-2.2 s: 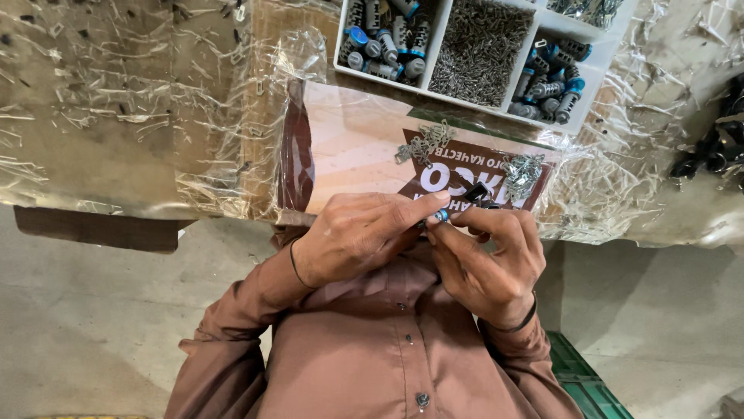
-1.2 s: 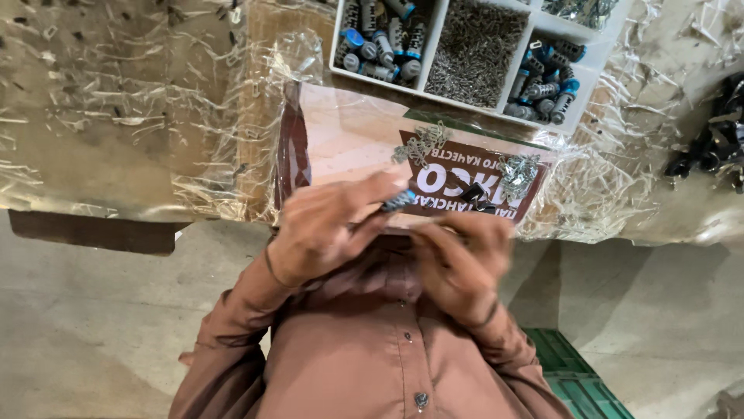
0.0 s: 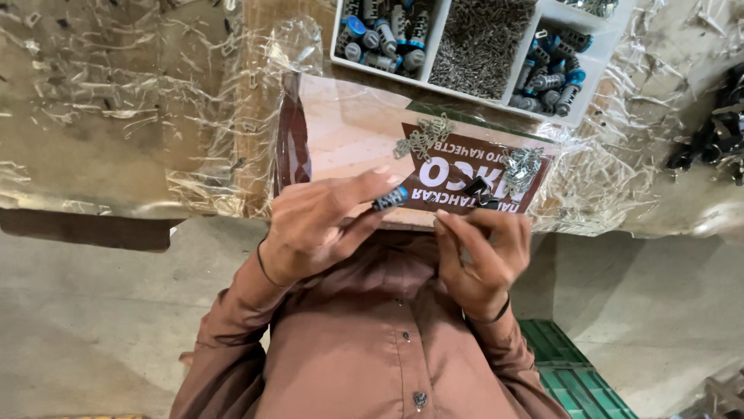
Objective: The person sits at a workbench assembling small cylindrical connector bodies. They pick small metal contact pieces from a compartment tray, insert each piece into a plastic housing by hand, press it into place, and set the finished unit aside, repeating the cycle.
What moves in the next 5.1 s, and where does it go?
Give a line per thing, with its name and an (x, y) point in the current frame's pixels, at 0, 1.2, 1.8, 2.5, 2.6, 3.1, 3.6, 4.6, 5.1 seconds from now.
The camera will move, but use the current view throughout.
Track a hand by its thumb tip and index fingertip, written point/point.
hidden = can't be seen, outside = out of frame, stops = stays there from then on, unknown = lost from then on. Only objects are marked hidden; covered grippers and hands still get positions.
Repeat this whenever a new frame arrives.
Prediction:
grey lock cylinder with blue cap: (391, 199) (375, 270) (192, 251) (392, 278) (413, 282) (440, 278) (453, 275) (466, 286) (463, 297)
left hand: (381, 208)/(384, 177) (368, 288)/(375, 257) (221, 261)/(179, 233) (392, 288)/(394, 265) (409, 293)/(414, 268) (439, 286)/(447, 261) (440, 285)/(460, 262) (460, 290)/(482, 271) (448, 305)/(473, 285)
right hand: (437, 222)/(446, 214) (400, 257)/(404, 242) (261, 234)/(275, 176) (427, 274)/(433, 265) (424, 286)/(429, 276) (479, 263)/(493, 266) (479, 270)/(494, 269) (480, 285)/(476, 287) (463, 278)/(476, 255)

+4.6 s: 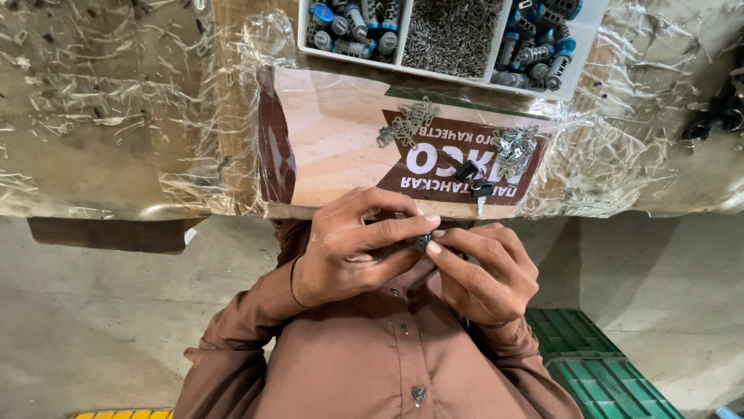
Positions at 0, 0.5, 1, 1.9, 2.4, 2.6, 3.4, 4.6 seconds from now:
grey lock cylinder with blue cap: (423, 242) (419, 253) (361, 215) (382, 240) (396, 241) (410, 257) (429, 253) (397, 239)
left hand: (419, 248)/(433, 221) (407, 264)/(425, 238) (368, 227)/(358, 193) (379, 254)/(377, 222) (383, 247)/(396, 220) (399, 260)/(412, 244) (423, 270)/(431, 236) (405, 263)/(399, 220)
right hand: (443, 243)/(433, 241) (427, 238)/(439, 212) (379, 220)/(406, 164) (397, 243)/(404, 239) (415, 250)/(426, 249) (412, 261)/(431, 235) (458, 267)/(447, 235) (512, 221)/(533, 206)

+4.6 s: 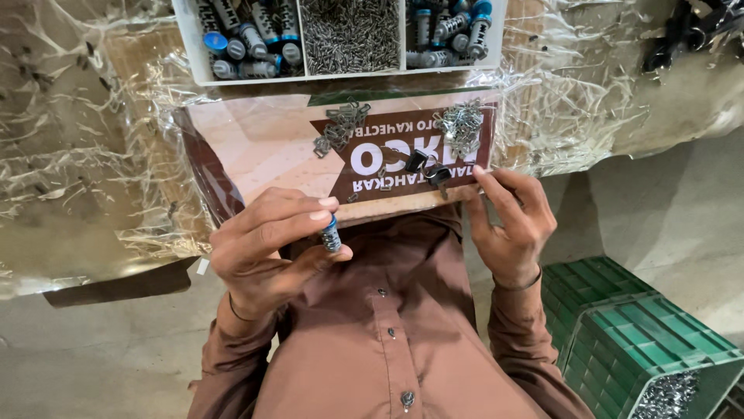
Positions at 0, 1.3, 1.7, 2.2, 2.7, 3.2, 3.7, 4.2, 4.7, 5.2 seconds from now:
grey lock cylinder with blue cap: (330, 234) (415, 245) (422, 248) (426, 251) (387, 215) (398, 234) (391, 243) (361, 256) (347, 258) (327, 230)
bunch of black-headed keys: (428, 169) (428, 169) (428, 169) (428, 169) (440, 162) (451, 217) (426, 225) (409, 228) (385, 229) (420, 165)
left hand: (348, 254)/(324, 215) (412, 254)/(412, 227) (423, 253)/(423, 230) (426, 254)/(433, 227) (389, 222)/(387, 200) (393, 242)/(395, 221) (372, 253)/(382, 232) (360, 266)/(348, 250) (341, 266)/(333, 249) (332, 237)/(319, 217)
right hand: (465, 186)/(479, 167) (435, 245)/(438, 233) (430, 235)/(438, 227) (441, 240)/(449, 218) (435, 173)/(452, 168) (447, 227)/(448, 205) (408, 236)/(414, 220) (401, 231)/(392, 217) (375, 243)/(378, 229) (425, 166)/(426, 158)

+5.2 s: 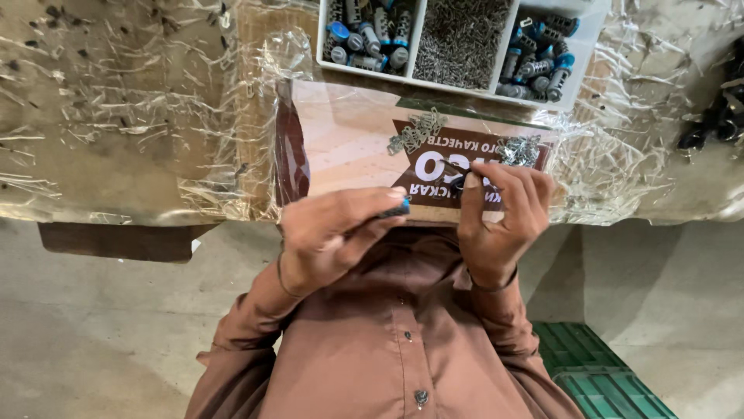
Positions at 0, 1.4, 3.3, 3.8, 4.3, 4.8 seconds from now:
grey lock cylinder with blue cap: (393, 209) (344, 189) (244, 159) (281, 164) (297, 163) (348, 165)
left hand: (393, 218)/(391, 195) (349, 196)/(325, 165) (259, 162)/(234, 142) (285, 166)/(269, 150) (301, 170)/(287, 150) (352, 172)/(333, 146)
right hand: (479, 179)/(483, 170) (386, 196)/(389, 182) unknown

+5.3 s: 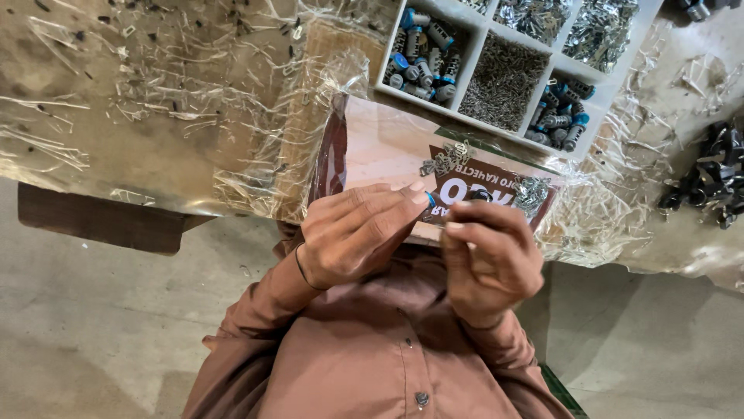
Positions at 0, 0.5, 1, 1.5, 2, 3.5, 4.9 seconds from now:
grey lock cylinder with blue cap: (427, 203) (436, 215) (447, 228) (456, 238) (466, 256) hidden hidden
bunch of black-headed keys: (478, 196) (478, 196) (478, 196) (512, 244) (502, 261) hidden (477, 286)
left hand: (409, 210)/(416, 198) (413, 232)/(426, 214) (427, 232)/(440, 220) (445, 245)/(458, 228) (458, 267)/(470, 245) (440, 243)/(451, 211) (428, 299)/(430, 271)
right hand: (453, 224)/(462, 224) (437, 232)/(467, 249) (491, 234)/(519, 225) (507, 245)/(520, 232) (510, 261)/(520, 254) (467, 254)/(473, 242) (503, 271)/(480, 276)

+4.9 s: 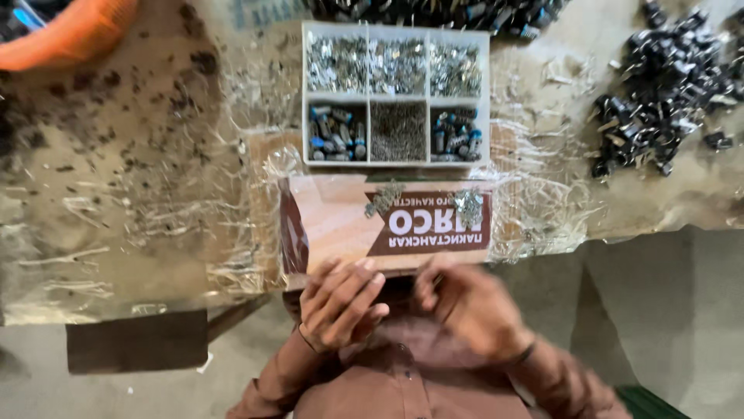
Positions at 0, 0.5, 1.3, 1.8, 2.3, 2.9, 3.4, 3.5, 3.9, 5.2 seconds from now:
bunch of black-headed keys: (435, 283) (326, 52) hidden hidden hidden hidden hidden hidden hidden hidden
grey lock cylinder with blue cap: hidden hidden hidden hidden hidden hidden hidden (507, 137) (489, 101) (468, 74)
left hand: (384, 300)/(377, 276) (352, 253)/(341, 231) (320, 228)/(269, 186) (277, 146)/(227, 95) (244, 124)/(203, 81) (405, 107)/(406, 107) (506, 162)/(514, 113) (509, 149)/(512, 102) (496, 122)/(492, 75) (475, 88)/(466, 47)
right hand: (448, 262)/(431, 273) (316, 10)/(309, 44) (400, 281)/(386, 263) (411, 274)/(407, 268) (425, 283)/(424, 276) (461, 223)/(467, 213) (507, 143)/(505, 134) (512, 144)/(511, 128) (502, 103)/(500, 87) (475, 67)/(475, 69)

